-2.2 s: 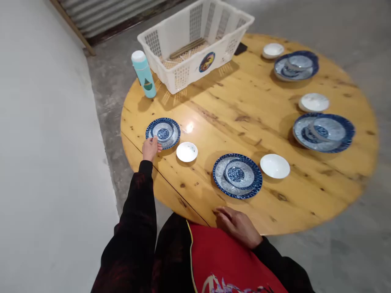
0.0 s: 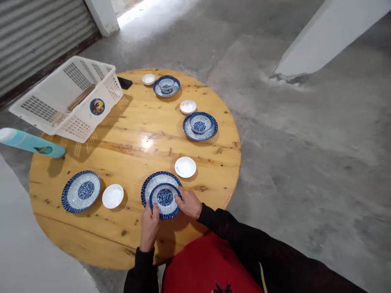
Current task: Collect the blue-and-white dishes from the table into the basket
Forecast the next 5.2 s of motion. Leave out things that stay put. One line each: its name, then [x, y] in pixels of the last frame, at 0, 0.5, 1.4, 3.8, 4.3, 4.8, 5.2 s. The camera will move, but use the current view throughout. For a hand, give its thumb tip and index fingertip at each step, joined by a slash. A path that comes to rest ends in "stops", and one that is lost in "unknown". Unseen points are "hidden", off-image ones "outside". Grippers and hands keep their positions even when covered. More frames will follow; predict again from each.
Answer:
small blue-and-white bowl: [165, 200] [194, 217] [274, 184] [208, 120] [229, 106] [248, 70] [227, 64]
left hand: [156, 204]/[158, 202] [179, 220]/[176, 206] [263, 183]/[261, 179] unknown
right hand: [176, 196]/[175, 194] [207, 211]/[198, 202] [287, 183]/[278, 187] [210, 115]/[202, 119] [230, 98]/[222, 105] [250, 64]/[244, 71] [226, 61]/[222, 68]

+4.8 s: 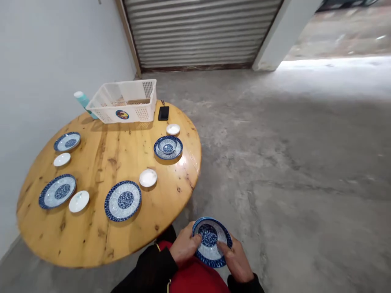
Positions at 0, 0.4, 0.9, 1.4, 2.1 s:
small blue-and-white bowl: [211, 241] [206, 202] [179, 148] [170, 142] [171, 145]
left hand: [203, 238]/[206, 228] [198, 196]/[200, 195] [169, 148]/[171, 147] [161, 146]/[163, 148] [162, 148]/[160, 148]
right hand: [217, 240]/[211, 235] [209, 199]/[205, 197] [182, 146]/[180, 147] [173, 139]/[171, 140] [175, 140]/[171, 139]

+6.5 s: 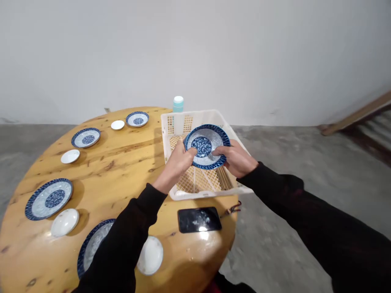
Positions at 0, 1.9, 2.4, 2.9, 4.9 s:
small blue-and-white bowl: [206, 146] [177, 133] [183, 133] stops
left hand: [196, 146]/[198, 142] [179, 133]/[176, 135] [190, 144]/[189, 142] outside unknown
right hand: [211, 153]/[212, 148] [180, 133]/[181, 132] [205, 126]/[203, 129] [226, 276]/[223, 262] outside

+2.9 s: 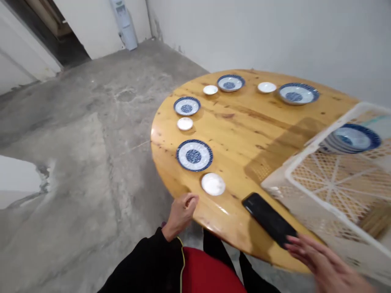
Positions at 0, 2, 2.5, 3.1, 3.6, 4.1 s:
right hand: [281, 243]/[280, 239] [140, 93]/[140, 92] [165, 68]/[164, 69] [193, 52]/[194, 53] [213, 46]/[214, 48] [239, 45]/[240, 47]

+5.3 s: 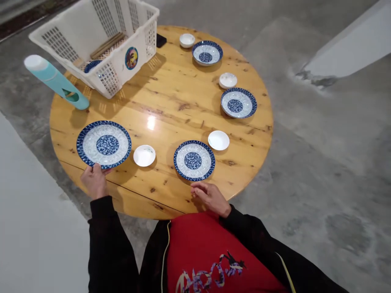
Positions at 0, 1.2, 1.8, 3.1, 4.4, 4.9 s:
large blue-and-white plate: [104, 145] [195, 164] [193, 163] [222, 186] [312, 159] [290, 131]
left hand: [100, 164]/[103, 166] [180, 169]/[179, 178] [178, 164]/[174, 168] [220, 183]/[216, 186] [314, 158]/[311, 162] [289, 124]/[289, 130]
right hand: [194, 189]/[190, 188] [215, 162]/[213, 158] [209, 158]/[210, 156] [247, 179]/[242, 175] unknown

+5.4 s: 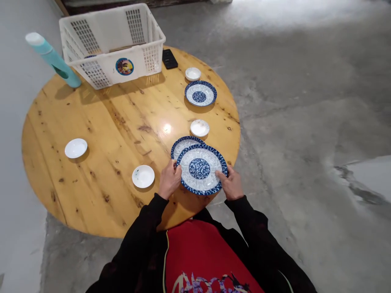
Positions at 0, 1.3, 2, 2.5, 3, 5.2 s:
large blue-and-white plate: [201, 169] [193, 155] [189, 155] [188, 164] [202, 184] [247, 78]
left hand: [178, 166]/[180, 167] [173, 156]/[171, 150] [172, 153]/[168, 150] [176, 159]/[174, 157] [185, 178]/[185, 176] [238, 81]/[232, 85]
right hand: [217, 171]/[217, 171] [207, 153]/[208, 156] [203, 152]/[203, 153] [201, 158]/[200, 158] unknown

